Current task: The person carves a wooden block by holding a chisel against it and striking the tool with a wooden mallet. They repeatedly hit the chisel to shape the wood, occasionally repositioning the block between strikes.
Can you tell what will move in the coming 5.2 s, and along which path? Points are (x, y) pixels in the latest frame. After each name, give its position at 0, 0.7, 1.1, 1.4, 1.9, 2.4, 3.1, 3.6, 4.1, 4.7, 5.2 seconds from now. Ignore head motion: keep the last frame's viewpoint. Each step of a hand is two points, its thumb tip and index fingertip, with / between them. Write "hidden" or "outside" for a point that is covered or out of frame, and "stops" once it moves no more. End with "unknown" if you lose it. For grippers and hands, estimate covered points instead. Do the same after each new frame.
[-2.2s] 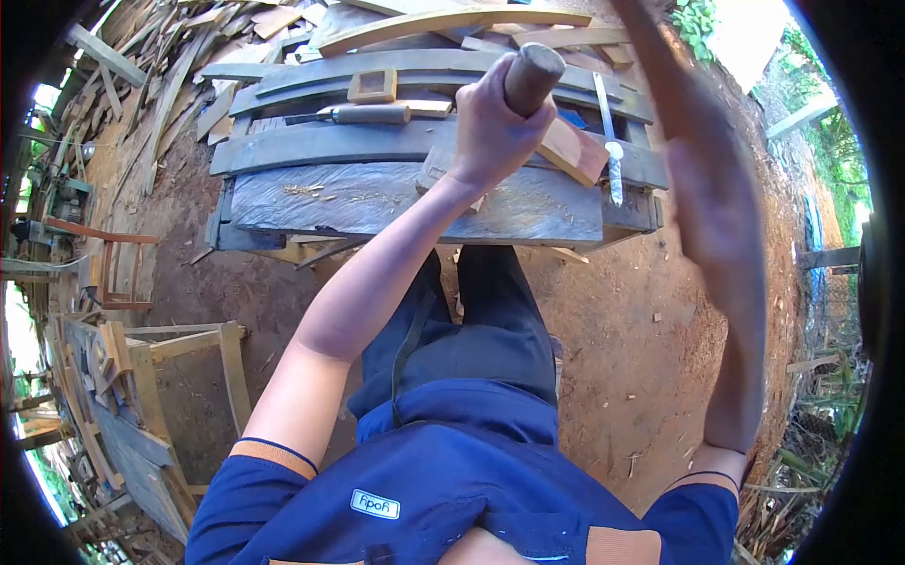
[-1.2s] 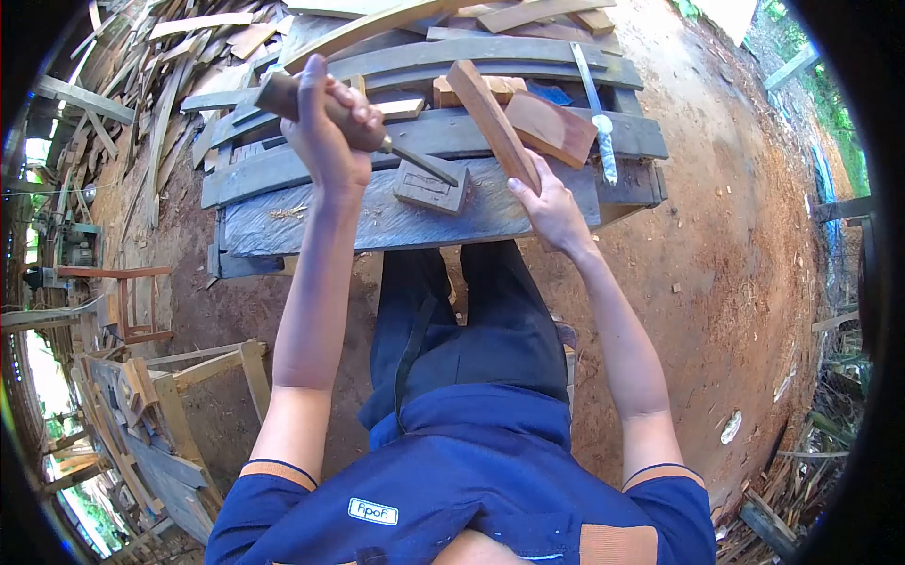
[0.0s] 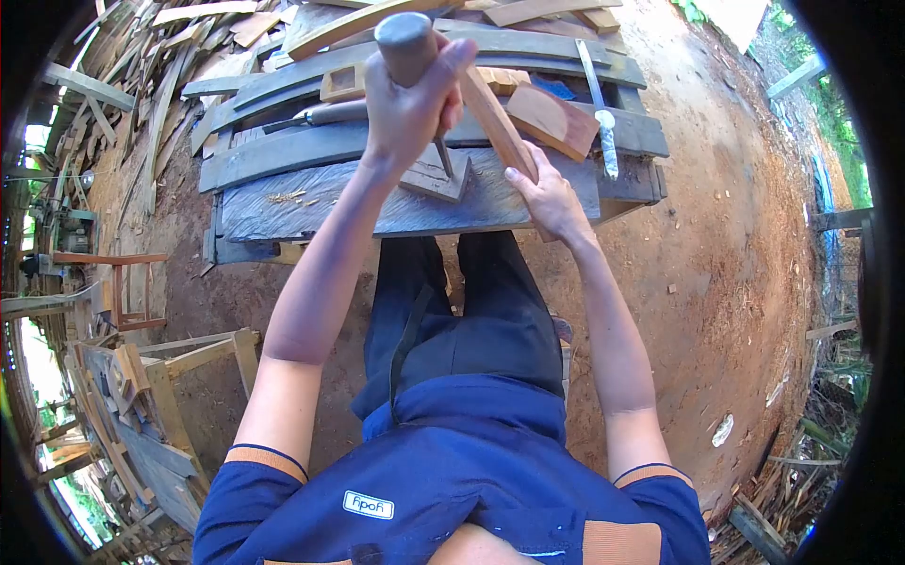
wooden-handled chisel: (419, 85) (406, 117) (493, 99) (507, 123) (537, 140) (326, 118) (387, 101) (510, 106) (530, 116) (527, 112) (344, 93)
long curved wooden mallet stick: (498, 130) (500, 133) (652, 99) (680, 126) (632, 121) (612, 187) (587, 200) (724, 152) (632, 108) (627, 114) (634, 177)
left hand: (463, 49)/(456, 56) (456, 80)/(445, 91) (534, 102)/(516, 66) (562, 126)/(542, 92) (581, 143)/(568, 111) (329, 64)/(340, 90) (428, 68)/(422, 88) (552, 111)/(534, 79) (578, 110)/(560, 80) (567, 107)/(557, 70) (375, 48)/(370, 57)
right hand: (510, 171)/(522, 144) (510, 171)/(522, 144) (645, 159)/(617, 161) (681, 239)/(673, 220) (653, 270)/(674, 219) (597, 256)/(599, 242) (576, 258)/(578, 236) (679, 226)/(656, 204) (645, 234)/(650, 219) (641, 236)/(657, 203) (613, 246)/(614, 235)

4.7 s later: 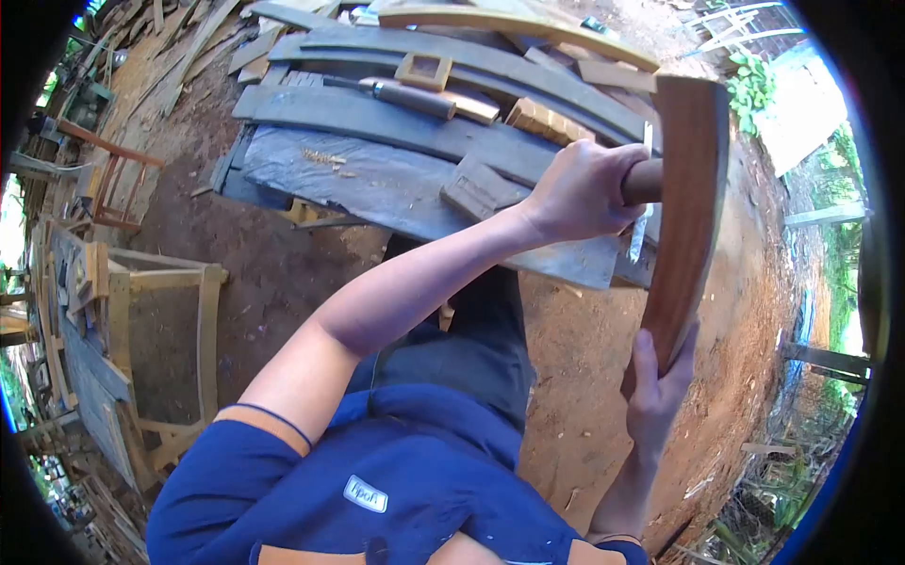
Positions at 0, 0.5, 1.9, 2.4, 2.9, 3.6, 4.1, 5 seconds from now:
wooden-handled chisel: (605, 189) (467, 98) (540, 130) (549, 137) (594, 236) (595, 265) (538, 168) (505, 166)
long curved wooden mallet stick: (684, 229) (664, 279) (633, 266) (629, 264) (760, 365) (681, 293) (651, 293) (759, 210)
left hand: (640, 201)/(647, 167) (517, 73)/(508, 78) (586, 132)/(571, 139) (597, 140)/(582, 147) (621, 254)/(624, 230) (614, 277)/(622, 259) (587, 168)/(568, 152) (529, 181)/(532, 150)
right hand: (657, 332)/(675, 307) (626, 330)/(627, 319) (603, 318)/(607, 310) (602, 314)/(603, 305) (688, 363)/(683, 344) (625, 366)/(640, 347) (609, 346)/(615, 330) (658, 262)/(668, 213)

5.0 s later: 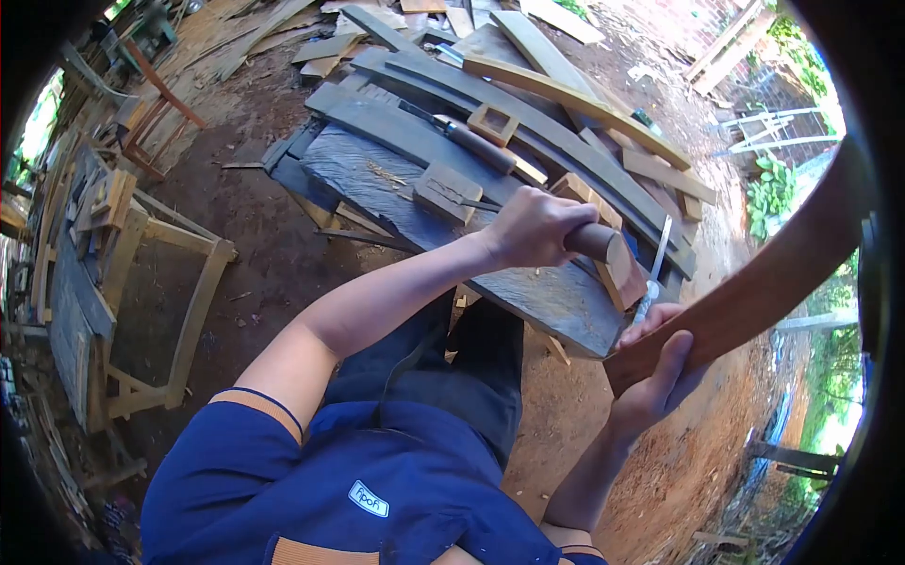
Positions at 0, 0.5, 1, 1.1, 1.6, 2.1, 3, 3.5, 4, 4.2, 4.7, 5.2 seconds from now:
wooden-handled chisel: (559, 230) (538, 212) (483, 123) (436, 96) (422, 97) (401, 107) (336, 114) (337, 109) (330, 113) (334, 112) (385, 93) (415, 108)
long curved wooden mallet stick: (749, 297) (593, 223) (616, 241) (574, 251) (563, 211) (548, 212) (545, 212) (545, 211) (545, 210) (546, 209) (545, 212) (453, 79)
left hand: (573, 247)/(585, 223) (570, 227)/(573, 203) (526, 122)/(511, 126) (481, 77)/(466, 90) (436, 85)/(426, 85) (428, 83)/(420, 89) (332, 69)/(336, 95) (338, 69)/(337, 92) (326, 75)/(326, 95) (331, 71)/(331, 94) (409, 69)/(394, 79) (448, 88)/(431, 74)
right hand: (670, 326)/(681, 292) (584, 327)/(616, 282) (581, 301)/(587, 278) (560, 291)/(564, 275) (553, 244)/(562, 228) (547, 247)/(561, 222) (542, 246)/(561, 223) unknown

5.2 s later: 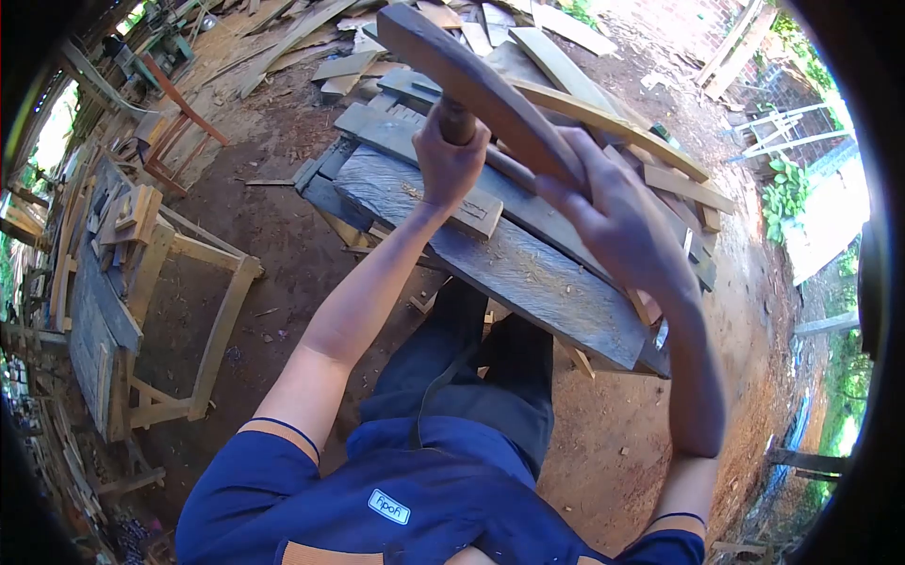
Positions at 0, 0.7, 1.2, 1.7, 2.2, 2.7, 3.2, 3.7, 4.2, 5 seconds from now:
wooden-handled chisel: (455, 134) (386, 134) (361, 134) (394, 127) (410, 121) (438, 126) (410, 122) (348, 162) (353, 156) (387, 160)
long curved wooden mallet stick: (502, 113) (543, 199) (524, 218) (523, 217) (523, 217) (463, 98) (531, 128) (521, 216) stops
left hand: (486, 115)/(469, 101) (395, 94)/(386, 110) (357, 97)/(359, 121) (403, 91)/(396, 100) (432, 91)/(417, 95) (463, 104)/(450, 102) (435, 102)/(422, 104) (337, 130)/(334, 143) (344, 121)/(345, 138) (403, 141)/(388, 136)
right hand: (569, 164)/(577, 123) (548, 239)/(554, 219) (536, 259)/(547, 235) (535, 260)/(547, 235) (535, 257)/(546, 234) (534, 151)/(535, 103) (536, 191)/(540, 161) (532, 259)/(541, 237) stops

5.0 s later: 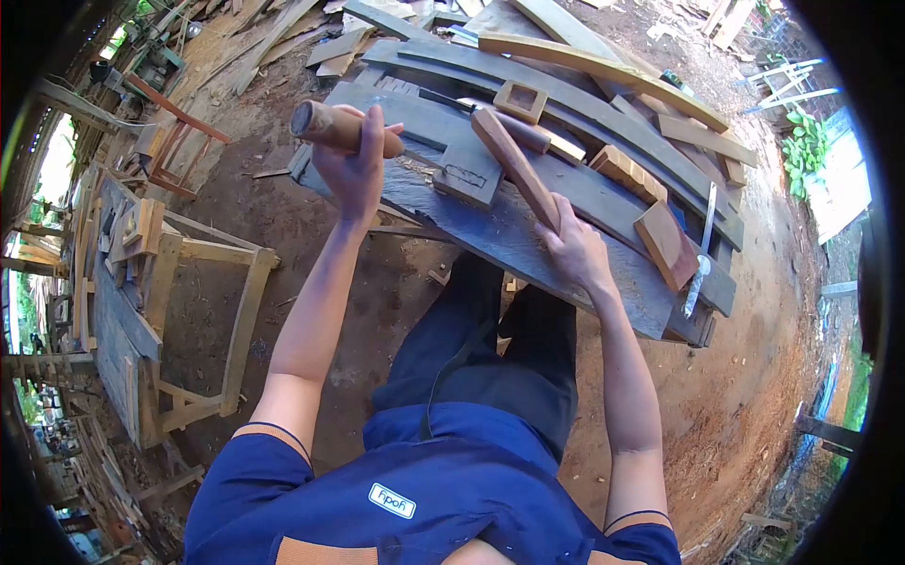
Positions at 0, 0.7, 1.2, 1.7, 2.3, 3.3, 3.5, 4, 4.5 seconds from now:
wooden-handled chisel: (361, 136) (365, 135) (374, 131) (360, 145) (360, 174) (360, 141) (360, 141) (365, 138) (368, 136)
long curved wooden mallet stick: (523, 177) (523, 178) (529, 164) (379, 113) (511, 158) (516, 166) stops
left hand: (374, 113)/(359, 111) (379, 104)/(366, 114) (403, 108)/(388, 115) (402, 119)/(395, 121) (395, 160)/(379, 159) (386, 127)/(381, 125) (387, 128)/(383, 125) (394, 124)/(384, 121) (398, 119)/(390, 120)
right hand: (539, 227)/(554, 197) (540, 226)/(555, 197) (542, 214)/(556, 183) (484, 217)/(477, 115) (533, 213)/(540, 179) (537, 215)/(550, 182) unknown

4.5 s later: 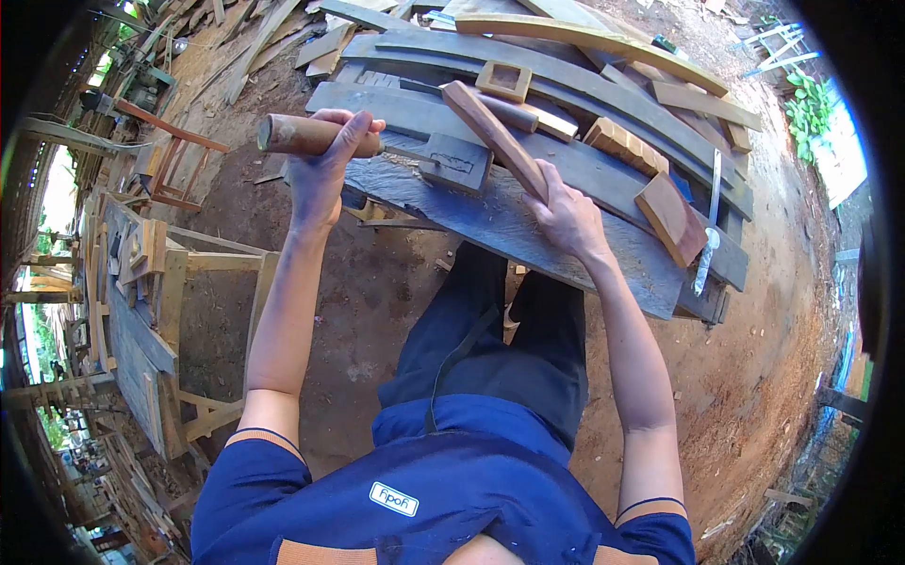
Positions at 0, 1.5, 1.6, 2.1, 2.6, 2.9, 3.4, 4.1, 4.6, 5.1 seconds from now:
wooden-handled chisel: (337, 140) (339, 154) (336, 153) (361, 139) (365, 145) (376, 149) (353, 154) (407, 137) (415, 129) (352, 229)
long curved wooden mallet stick: (503, 148) (539, 156) (547, 164) (546, 163) (551, 163) (559, 157) (556, 155) (579, 18) (444, 109) (519, 161)
left hand: (364, 118)/(358, 120) (367, 123)/(360, 134) (367, 123)/(360, 133) (384, 112)/(373, 121) (405, 120)/(395, 132) (420, 128)/(406, 137) (392, 126)/(377, 140) (440, 112)/(430, 131) (451, 124)/(432, 108) (386, 217)/(374, 209)
right hand: (529, 198)/(541, 165) (561, 212)/(574, 173) (571, 216)/(582, 179) (572, 218)/(582, 176) (574, 216)/(583, 173) (578, 212)/(591, 175) (574, 208)/(588, 174) (574, 168)/(610, 104) (522, 207)/(515, 109) (547, 216)/(559, 170)

